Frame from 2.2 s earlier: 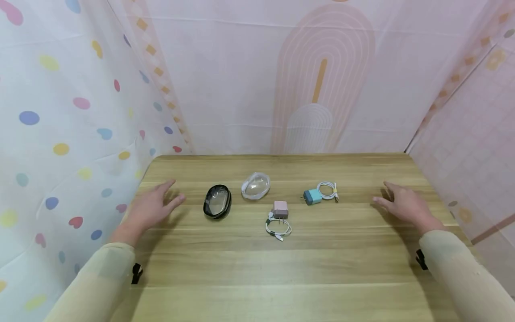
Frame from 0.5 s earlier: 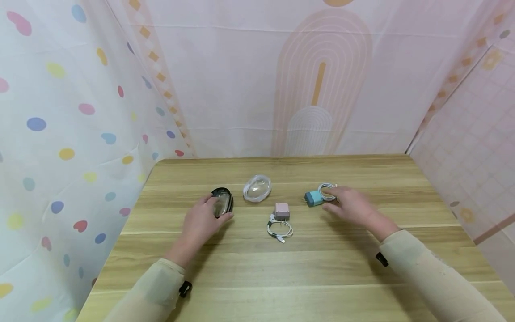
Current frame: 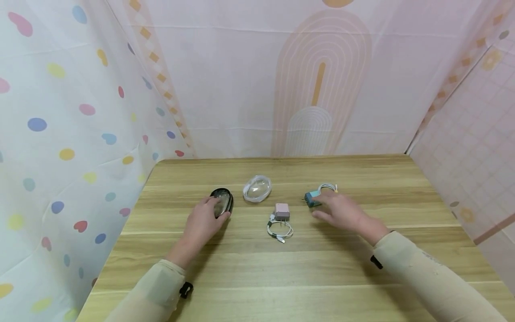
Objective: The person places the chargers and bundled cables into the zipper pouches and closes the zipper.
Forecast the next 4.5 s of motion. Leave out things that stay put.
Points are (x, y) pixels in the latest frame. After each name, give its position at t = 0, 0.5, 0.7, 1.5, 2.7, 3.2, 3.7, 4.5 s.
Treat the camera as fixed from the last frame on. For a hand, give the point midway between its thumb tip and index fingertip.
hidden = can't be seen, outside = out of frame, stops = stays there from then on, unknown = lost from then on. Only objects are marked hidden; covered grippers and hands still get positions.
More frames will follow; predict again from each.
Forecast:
black-rimmed clear zipper pouch: (220, 203) (223, 206) (225, 206) (226, 209) (230, 214) (231, 219) (237, 229) (233, 226)
coiled white cable with dark tie: (280, 229) (280, 229) (280, 229) (280, 229) (259, 234) (238, 226) (238, 234) (233, 235)
left hand: (214, 204) (214, 207) (215, 207) (216, 209) (217, 213) (216, 216) (219, 221) (222, 222)
right hand: (300, 206) (295, 211) (291, 215) (279, 225) (251, 229) (233, 221) (234, 225) (229, 236)

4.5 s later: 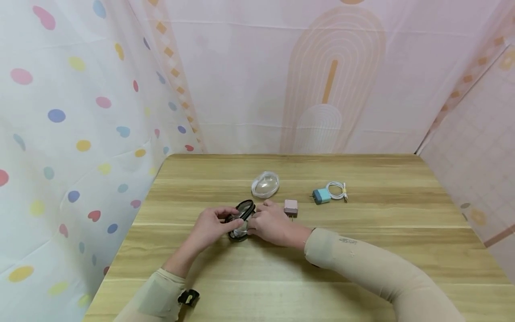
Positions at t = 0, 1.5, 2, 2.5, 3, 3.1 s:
black-rimmed clear zipper pouch: (241, 221) (240, 218) (241, 216) (244, 214) (253, 211) (255, 211)
coiled white cable with dark tie: (241, 229) (242, 223) (244, 221) (246, 220) (256, 215) (257, 215)
left hand: (230, 217) (228, 215) (230, 215) (235, 214) (243, 212) (245, 212)
right hand: (237, 230) (247, 222) (283, 199) (282, 206) stops

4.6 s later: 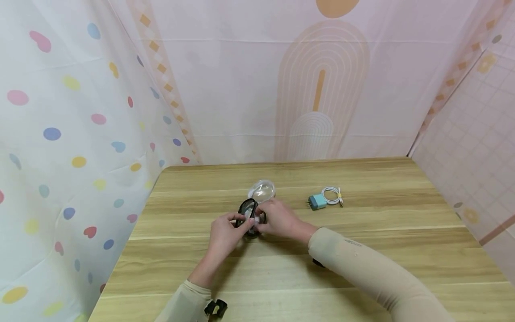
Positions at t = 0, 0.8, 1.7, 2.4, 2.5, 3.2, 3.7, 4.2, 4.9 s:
black-rimmed clear zipper pouch: (251, 218) (253, 216) (253, 217) (262, 219) (265, 220) stops
pink charger: (255, 218) (251, 215) (253, 216) (263, 218) (266, 219) stops
left hand: (240, 219) (229, 210) (235, 211) (249, 217) (252, 219) (255, 229) stops
right hand: (245, 220) (246, 218) (251, 223) (266, 206) (266, 203) (263, 209) (266, 212) stops

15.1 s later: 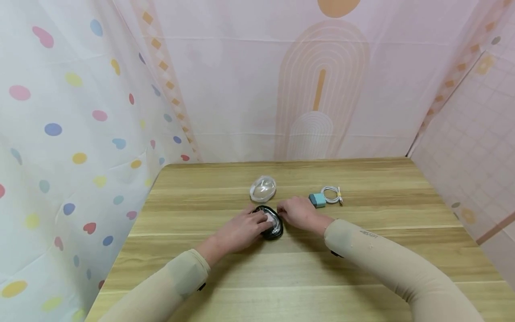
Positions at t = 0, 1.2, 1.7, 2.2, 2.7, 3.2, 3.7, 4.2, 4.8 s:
right hand: (268, 213) (272, 219) (272, 218) (272, 217) (269, 212) (272, 217) (272, 218) (273, 213) (275, 222)

